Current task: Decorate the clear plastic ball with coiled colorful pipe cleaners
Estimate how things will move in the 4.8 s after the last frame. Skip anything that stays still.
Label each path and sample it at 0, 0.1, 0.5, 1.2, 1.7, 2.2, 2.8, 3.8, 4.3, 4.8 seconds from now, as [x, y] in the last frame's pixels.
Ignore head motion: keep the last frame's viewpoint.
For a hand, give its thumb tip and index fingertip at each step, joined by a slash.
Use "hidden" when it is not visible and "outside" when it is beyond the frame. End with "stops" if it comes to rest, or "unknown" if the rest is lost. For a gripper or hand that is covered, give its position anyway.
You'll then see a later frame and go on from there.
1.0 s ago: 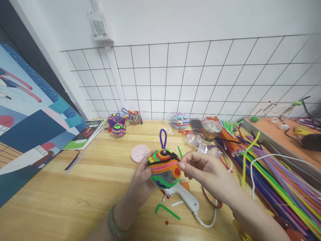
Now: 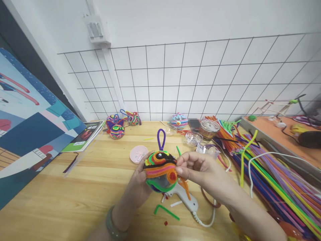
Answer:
clear ball with colorful pipe cleaners and purple loop: [161, 171] [161, 172] [161, 172] [161, 170] [156, 186] [153, 182] [152, 175] [154, 175] [154, 179] [157, 177]
folded orange pipe cleaner: [176, 169] [175, 169] [175, 169] [175, 167] [167, 193] [164, 191] [162, 180] [162, 178] [162, 183] [163, 179]
left hand: [149, 169]/[155, 154] [149, 170]/[154, 155] [150, 170]/[154, 155] [148, 169]/[154, 154] [146, 177]/[158, 170] [143, 172]/[155, 172] [135, 174]/[151, 170] [137, 172]/[154, 166] [143, 173]/[155, 171] [144, 172]/[156, 166]
right hand: [173, 168]/[177, 170] [173, 169]/[177, 170] [173, 169]/[177, 171] [172, 168]/[178, 170] [166, 194]/[179, 199] [163, 200]/[173, 188] [163, 193]/[172, 182] [164, 189]/[173, 178] [166, 194]/[176, 180] [169, 191]/[178, 178]

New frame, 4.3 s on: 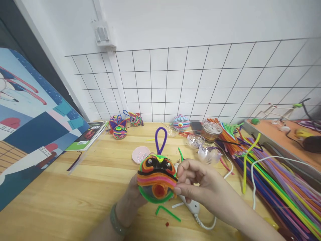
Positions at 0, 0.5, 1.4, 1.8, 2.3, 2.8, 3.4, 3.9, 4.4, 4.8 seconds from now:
clear ball with colorful pipe cleaners and purple loop: [157, 179] [160, 176] [153, 169] [156, 163] [159, 163] [149, 156] [150, 155] [158, 160] stops
folded orange pipe cleaner: [165, 183] [166, 179] [163, 172] [166, 158] [177, 144] [187, 149] [187, 136] [175, 150] stops
left hand: [145, 172]/[157, 172] [147, 172]/[159, 166] [141, 165]/[152, 161] [142, 161]/[154, 156] [144, 164]/[154, 150] [136, 156]/[142, 149] [140, 152]/[145, 147] [148, 159]/[153, 147] [147, 161]/[153, 148] [148, 158]/[153, 148]
right hand: [169, 192]/[178, 180] [172, 190]/[181, 178] [168, 175]/[172, 176] [171, 165]/[173, 168] [190, 154]/[194, 167] [190, 153]/[192, 159] [197, 148]/[195, 148] [193, 156]/[191, 157] [195, 157]/[190, 156] [197, 157]/[192, 156]

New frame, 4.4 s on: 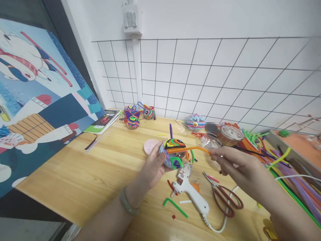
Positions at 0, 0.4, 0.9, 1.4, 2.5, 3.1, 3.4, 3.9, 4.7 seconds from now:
clear ball with colorful pipe cleaners and purple loop: [175, 154] [174, 154] [165, 149] [160, 144] [163, 146] [166, 147] stops
folded orange pipe cleaner: [195, 148] [195, 148] [206, 150] [205, 155] stops
white hot glue gun: [190, 189] [190, 189] [190, 189] [186, 185] [207, 182] [201, 181] stops
left hand: [165, 152]/[169, 141] [165, 150]/[168, 142] [160, 146]/[161, 137] [155, 141]/[155, 134] [171, 154]/[158, 136] [175, 156]/[161, 137] stops
right hand: [215, 158]/[208, 157] [217, 158]/[210, 156] [214, 156]/[208, 154] [199, 195]/[194, 192] [199, 191]/[198, 196] [196, 190]/[197, 199] [196, 190]/[197, 199] [197, 190]/[196, 197] [195, 190]/[198, 199]

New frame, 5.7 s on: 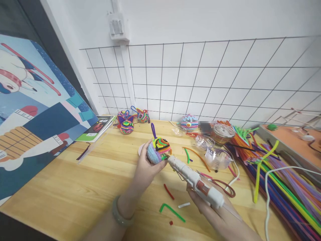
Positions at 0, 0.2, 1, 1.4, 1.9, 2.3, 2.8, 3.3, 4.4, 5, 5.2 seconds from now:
clear ball with colorful pipe cleaners and purple loop: [159, 151] [158, 150] [148, 145] [153, 148] [160, 152] [166, 157] [167, 158] [167, 158] [166, 159] stops
folded orange pipe cleaner: [199, 155] [199, 155] [199, 155] [188, 148] [188, 149] [186, 164] [186, 165] [186, 164] [187, 163] [187, 167] [187, 166]
white hot glue gun: [195, 181] [198, 181] [176, 190] [179, 192] stops
left hand: [167, 160]/[154, 141] [166, 159]/[153, 141] [156, 151]/[141, 137] [160, 156]/[148, 139] [166, 161]/[155, 141] [172, 168]/[162, 145] [166, 161]/[163, 145] [165, 160]/[163, 145] [162, 159]/[160, 146] [163, 161]/[160, 148] [163, 161]/[160, 148]
right hand: [191, 191]/[194, 200] [193, 191]/[195, 199] [186, 193]/[181, 186] [182, 154]/[183, 148] [187, 151]/[182, 151] [180, 162]/[175, 165] [179, 162]/[176, 166] [179, 162]/[175, 165] [180, 162]/[178, 165] [176, 164]/[178, 171] [176, 165]/[179, 171]

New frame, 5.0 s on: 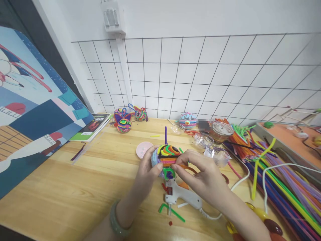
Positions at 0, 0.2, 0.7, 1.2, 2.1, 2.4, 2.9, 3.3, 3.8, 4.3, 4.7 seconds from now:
clear ball with colorful pipe cleaners and purple loop: [166, 161] [166, 161] [165, 162] [165, 163] [165, 163] [166, 163] [168, 163] [169, 164] stops
folded orange pipe cleaner: [188, 168] [188, 168] [185, 165] [181, 167] [182, 166] [184, 166] stops
left hand: [162, 161]/[158, 147] [162, 161]/[158, 148] [158, 161]/[157, 146] [156, 160]/[157, 145] [155, 159]/[157, 145] [156, 159]/[159, 145] [158, 160]/[160, 145] [158, 159]/[160, 143] [158, 159]/[158, 143] [161, 159]/[163, 144] [162, 161]/[164, 147]
right hand: [176, 165]/[178, 172] [176, 165]/[179, 172] [179, 165]/[178, 169] [178, 163]/[180, 170] [175, 171]/[181, 168] [176, 170]/[182, 164] [178, 169]/[183, 158] [178, 166]/[180, 155] [178, 164]/[176, 153] [178, 164]/[173, 152] [177, 165]/[171, 151]

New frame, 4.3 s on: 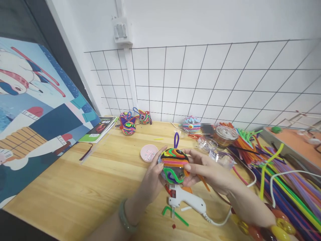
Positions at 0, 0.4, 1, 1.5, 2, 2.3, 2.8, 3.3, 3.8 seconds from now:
clear ball with colorful pipe cleaners and purple loop: [174, 167] [175, 167] [174, 167] [175, 167] [173, 167] [172, 168] [170, 167] [167, 165] [155, 157]
folded orange pipe cleaner: [189, 167] [189, 168] [186, 170] [187, 170] [183, 172] [182, 171] [180, 170] [180, 169] [167, 174]
left hand: [165, 161]/[167, 146] [166, 163]/[168, 149] [166, 164]/[168, 151] [167, 163]/[169, 151] [165, 160]/[168, 153] [165, 159]/[168, 152] [166, 158]/[165, 151] [164, 157]/[162, 150] [143, 146]/[154, 148]
right hand: [181, 165]/[177, 155] [180, 166]/[175, 154] [176, 167]/[172, 156] [177, 165]/[174, 156] [172, 168]/[171, 156] [172, 169]/[171, 156] [176, 166]/[174, 151] [182, 171]/[183, 185] [194, 153]/[185, 152]

